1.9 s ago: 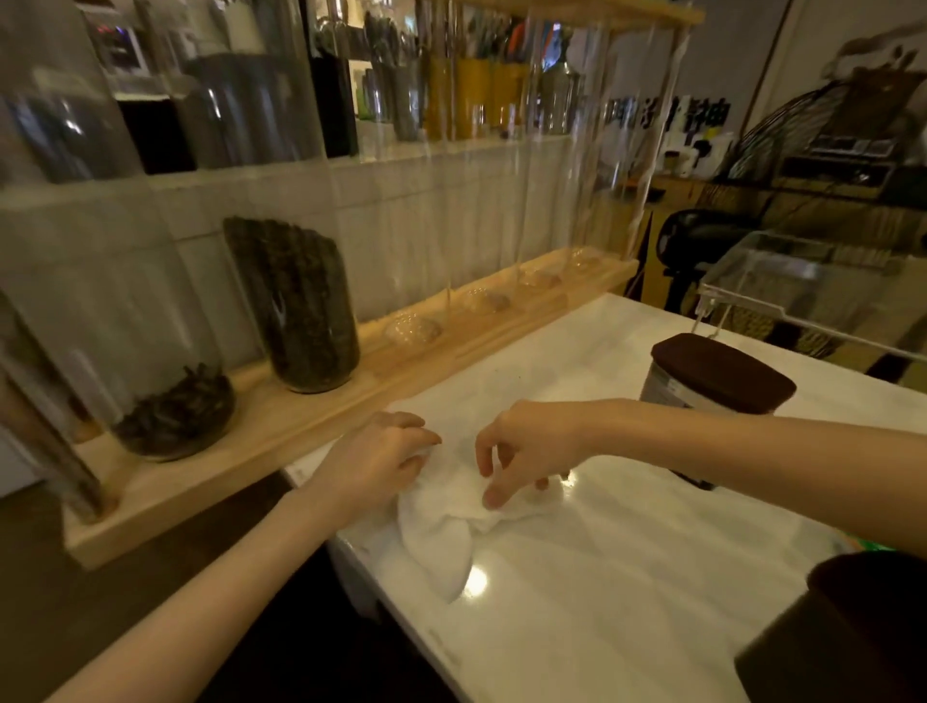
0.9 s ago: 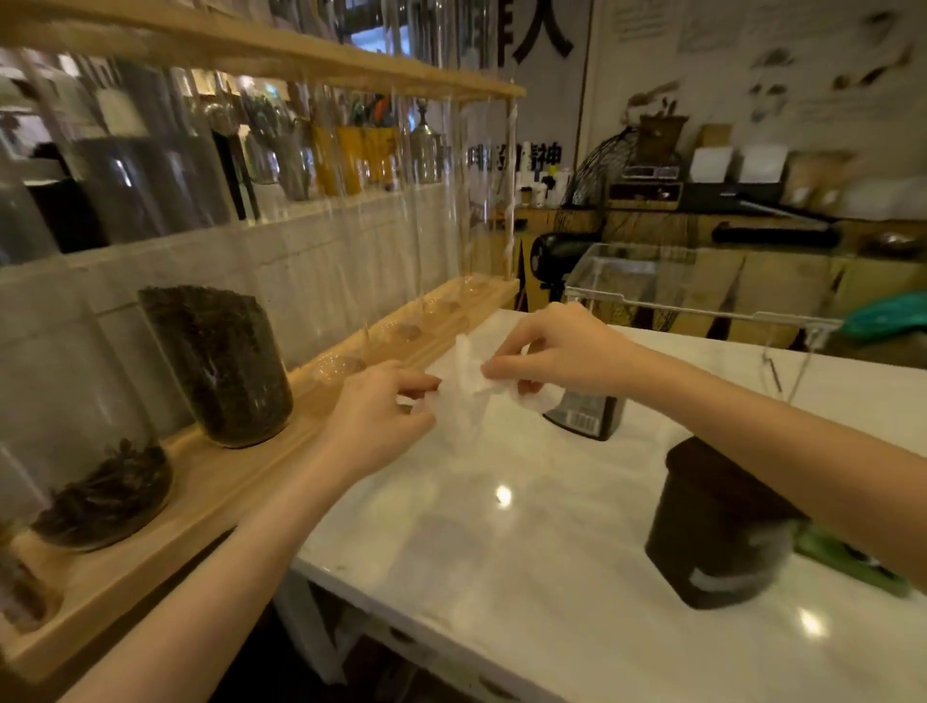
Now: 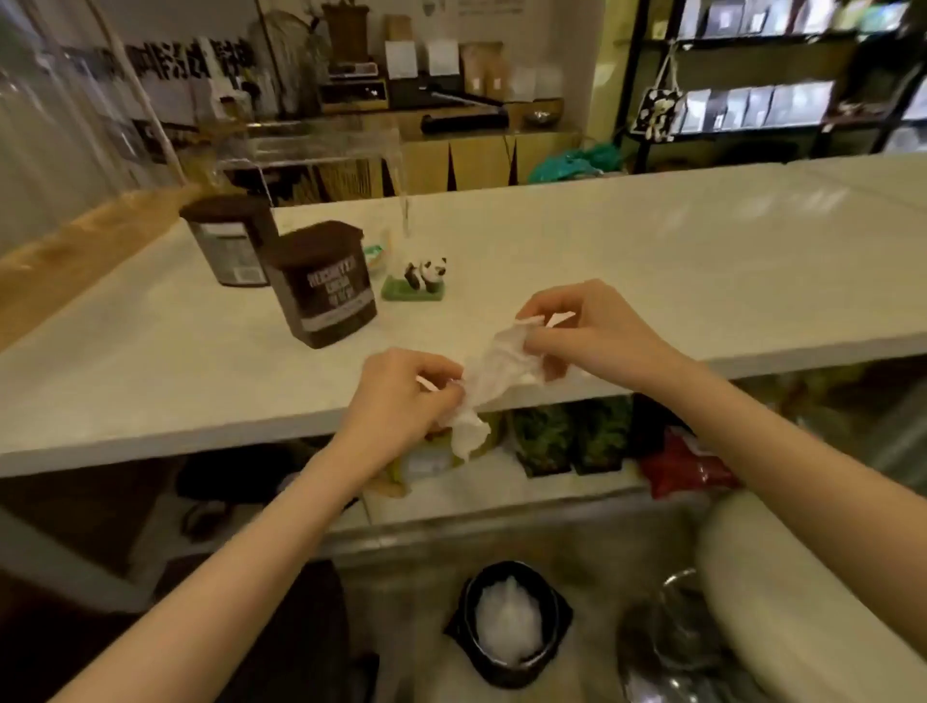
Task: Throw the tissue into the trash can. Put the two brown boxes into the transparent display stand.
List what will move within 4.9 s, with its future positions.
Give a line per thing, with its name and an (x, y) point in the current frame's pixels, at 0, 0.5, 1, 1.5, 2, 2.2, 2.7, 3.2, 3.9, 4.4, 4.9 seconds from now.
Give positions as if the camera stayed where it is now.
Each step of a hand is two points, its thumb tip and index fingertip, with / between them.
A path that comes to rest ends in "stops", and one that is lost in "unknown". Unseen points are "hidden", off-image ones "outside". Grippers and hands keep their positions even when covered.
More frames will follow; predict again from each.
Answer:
white crumpled tissue: (492, 377) (545, 583) (518, 614) (515, 609) (523, 594) (523, 594) hidden hidden hidden hidden hidden
brown Hershey's cocoa box: (320, 286) (320, 286) (320, 286) (320, 286) (320, 286) (320, 286) (320, 286) (319, 281) (299, 250) (224, 111) (207, 30)
left hand: (460, 383)/(470, 373) (508, 595)/(508, 578) (489, 627)/(491, 624) (513, 639)/(504, 637) (509, 586)/(502, 572) (510, 552)/(496, 532) (396, 367)/(371, 321) (315, 318)/(268, 255) (298, 294)/(286, 242) (235, 158)/(209, 102) (229, 59)/(192, 27)
right hand: (526, 338)/(516, 345) (582, 580)/(579, 577) (539, 627)/(536, 621) (529, 623)/(530, 608) (537, 576)/(535, 561) (530, 542)/(527, 519) (430, 369)/(429, 355) (344, 300)/(355, 251) (316, 253)/(323, 218) (255, 116)/(264, 86) (236, 36)/(241, 13)

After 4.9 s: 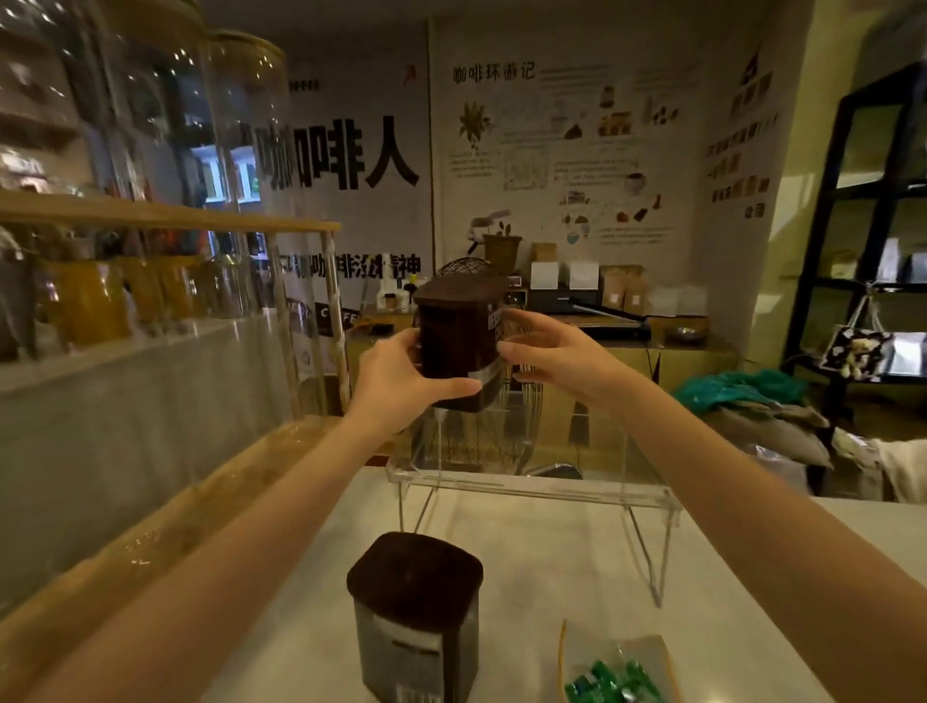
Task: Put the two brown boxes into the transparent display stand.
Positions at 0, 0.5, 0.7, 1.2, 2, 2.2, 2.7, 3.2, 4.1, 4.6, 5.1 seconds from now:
brown Hershey's cocoa box: (462, 341) (457, 368) (452, 380) stops
brown Hershey's cocoa box: (416, 620) (416, 620) (416, 620) (416, 620) (416, 620) (416, 620) (420, 627) (414, 534) (514, 400) (509, 392) (509, 385)
left hand: (486, 384)/(444, 334) (475, 407)/(444, 372) (470, 411)/(438, 377) (468, 405)/(437, 374) (346, 560)/(368, 488) (361, 654)/(366, 549) (451, 660)/(392, 557) (445, 556)/(430, 462) (512, 394)/(502, 372) (506, 382)/(485, 362) (509, 372)/(491, 365)
right hand: (496, 349)/(498, 316) (481, 362)/(477, 372) (477, 367)/(474, 376) (478, 386)/(473, 384) (486, 611)/(477, 540) (461, 684)/(457, 584) (429, 701)/(441, 578) (406, 595)/(426, 478) (516, 424)/(536, 378) (515, 408)/(537, 383) (530, 409)/(529, 384)

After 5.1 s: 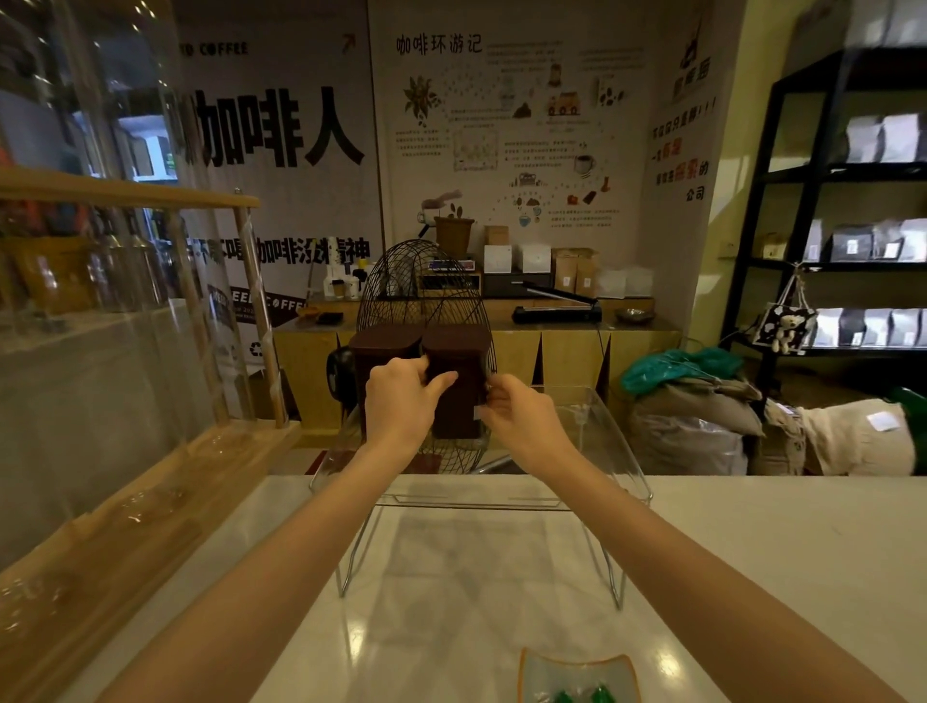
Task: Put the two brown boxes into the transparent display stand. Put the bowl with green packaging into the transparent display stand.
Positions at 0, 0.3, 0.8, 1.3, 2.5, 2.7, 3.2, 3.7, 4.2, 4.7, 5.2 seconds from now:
orange-rimmed bowl with green packets: (578, 681) (578, 681) (578, 681) (578, 681) (581, 506) (579, 421) (563, 397) (562, 405) (561, 401) stops
left hand: (454, 367)/(435, 358) (448, 369)/(430, 353) (475, 417)/(454, 366) outside/(530, 604) (575, 576)/(580, 586) (573, 445)/(577, 466) (560, 392)/(562, 414) (556, 402)/(556, 418) (552, 398)/(551, 415) (577, 403)/(537, 402) (686, 631)/(665, 525)
right hand: (479, 406)/(478, 379) (476, 411)/(472, 380) (515, 576)/(508, 487) outside/(587, 618) (640, 493)/(605, 466) (626, 396)/(611, 371) (599, 370)/(586, 365) (595, 363)/(582, 386) (589, 366)/(585, 370) (628, 456)/(622, 422) outside/(740, 683)

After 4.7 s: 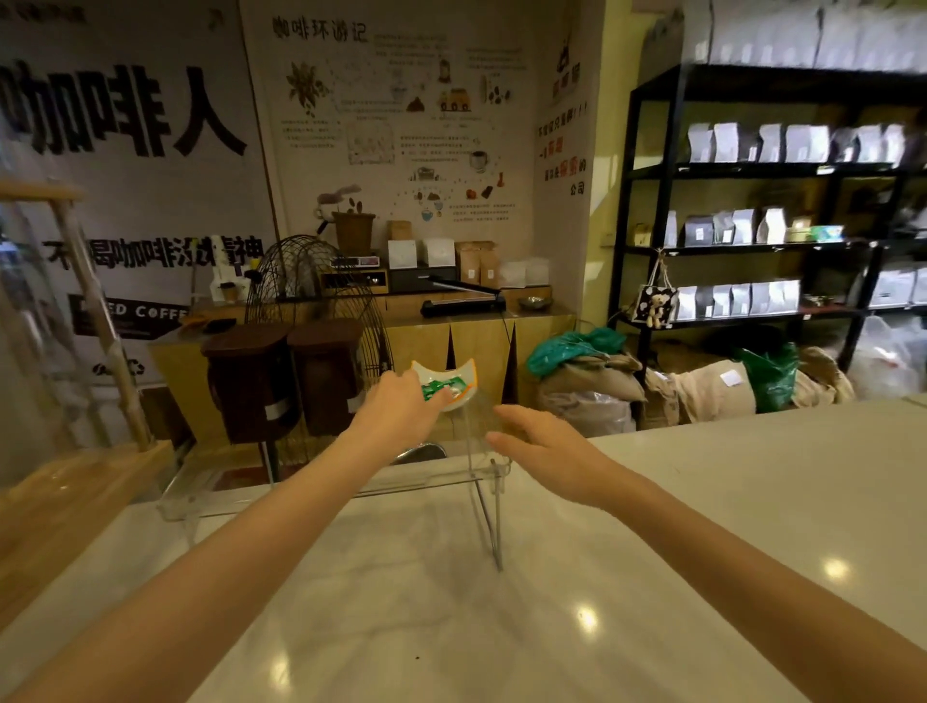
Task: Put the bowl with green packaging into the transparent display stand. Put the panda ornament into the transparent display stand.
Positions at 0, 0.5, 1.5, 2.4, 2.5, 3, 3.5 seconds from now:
panda ornament on green base: outside outside outside (461, 416) (455, 407) stops
left hand: (446, 385)/(413, 388) (526, 571)/(513, 483) outside (430, 439)/(433, 407) (426, 428)/(428, 400) stops
right hand: (485, 427)/(485, 398) (603, 701)/(576, 606) outside (469, 406)/(465, 376) (461, 394)/(458, 369) (458, 402)/(463, 375) (462, 399)/(466, 374)

